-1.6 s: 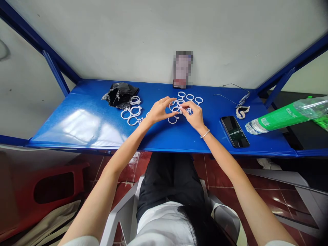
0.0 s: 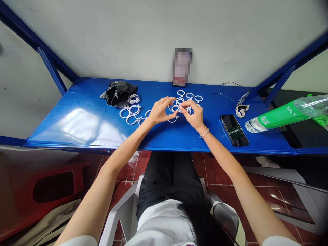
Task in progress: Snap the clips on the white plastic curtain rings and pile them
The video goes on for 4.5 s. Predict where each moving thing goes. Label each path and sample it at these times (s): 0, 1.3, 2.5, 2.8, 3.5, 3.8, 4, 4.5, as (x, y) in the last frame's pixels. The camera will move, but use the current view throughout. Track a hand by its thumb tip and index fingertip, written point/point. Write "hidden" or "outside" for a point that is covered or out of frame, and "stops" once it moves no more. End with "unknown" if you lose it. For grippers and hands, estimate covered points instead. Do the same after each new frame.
left hand: (177, 110)/(177, 100) (179, 111)/(178, 101) (181, 112)/(180, 102) (183, 113)/(182, 104) (183, 113)/(182, 103) (182, 113)/(182, 103) (182, 113)/(181, 104) (182, 113)/(182, 106)

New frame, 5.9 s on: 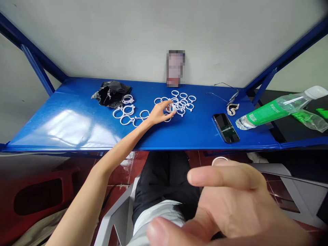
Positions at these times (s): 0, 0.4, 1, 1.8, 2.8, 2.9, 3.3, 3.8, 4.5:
left hand: (176, 112)/(175, 104) (174, 111)/(175, 101) (174, 110)/(173, 104) (175, 112)/(172, 106) (175, 113)/(172, 109) (175, 113)/(172, 109) (175, 114)/(172, 109) (166, 104)/(167, 101) (146, 116)/(147, 116)

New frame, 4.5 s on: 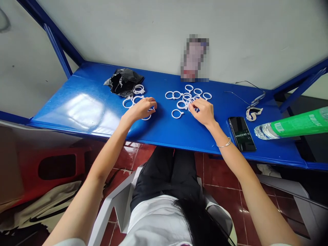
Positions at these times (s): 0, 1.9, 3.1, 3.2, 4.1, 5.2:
white plastic curtain ring: (151, 109) (179, 102) (178, 111) stops
left hand: (155, 109)/(156, 109) (181, 106)/(184, 97) (180, 116)/(183, 105) stops
right hand: (190, 104)/(191, 110) (161, 154)/(147, 160) (185, 111)/(183, 113) (185, 112)/(183, 113) stops

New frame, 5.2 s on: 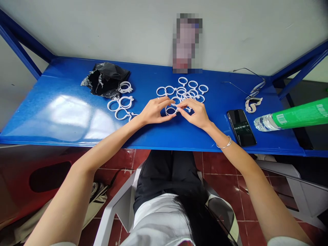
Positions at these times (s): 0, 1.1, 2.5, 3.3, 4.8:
white plastic curtain ring: (171, 111) (172, 112) (171, 113) (171, 114) (181, 100)
small stack of white curtain rings: (125, 87) (125, 87) (125, 87) (125, 87) (131, 95)
left hand: (176, 115)/(175, 105) (180, 118)/(180, 108) (178, 118)/(177, 113) (179, 116)/(177, 115) (140, 95)/(144, 94)
right hand: (179, 109)/(177, 110) (176, 111)/(175, 111) (175, 113)/(172, 114) (176, 113)/(173, 116) (190, 98)/(185, 98)

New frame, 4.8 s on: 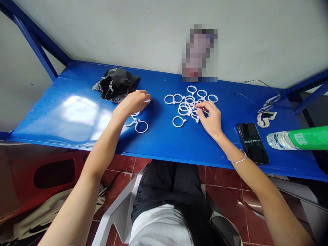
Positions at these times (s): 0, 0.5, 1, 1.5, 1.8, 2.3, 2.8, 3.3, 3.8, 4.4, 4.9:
white plastic curtain ring: (143, 101) (151, 104) (180, 121) (181, 120) (182, 122) (180, 119) stops
small stack of white curtain rings: (139, 101) (149, 104) stops
left hand: (148, 101)/(151, 100) (154, 101)/(159, 100) (185, 119)/(182, 117) (186, 124)/(189, 116) (185, 128)/(188, 116) (183, 124)/(184, 114) (183, 117)/(176, 128) (181, 112)/(172, 126) (184, 129)/(183, 114) (182, 126)/(183, 115) (183, 129)/(183, 117)
right hand: (199, 109)/(194, 108) (196, 111)/(191, 112) (182, 126)/(179, 113) (185, 122)/(183, 121) (184, 122)/(184, 122) (186, 119)/(186, 119) (185, 120)/(185, 122) (184, 121)/(181, 118) (185, 120)/(182, 118) stops

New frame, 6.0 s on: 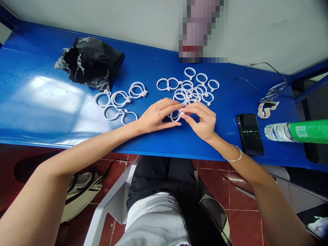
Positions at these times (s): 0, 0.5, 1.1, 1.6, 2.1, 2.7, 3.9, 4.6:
left hand: (180, 125)/(186, 107) (180, 125)/(183, 108) (181, 129)/(190, 108) (181, 128)/(190, 110) (184, 122)/(190, 108) (184, 126)/(187, 108) (182, 119)/(183, 99) (177, 103)/(179, 116)
right hand: (181, 115)/(177, 112) (180, 115)/(181, 109) (179, 120)/(180, 113) (181, 118)/(179, 114) (183, 116)/(179, 114) (183, 114)/(179, 113) (185, 110)/(182, 107) (182, 112)/(178, 107)

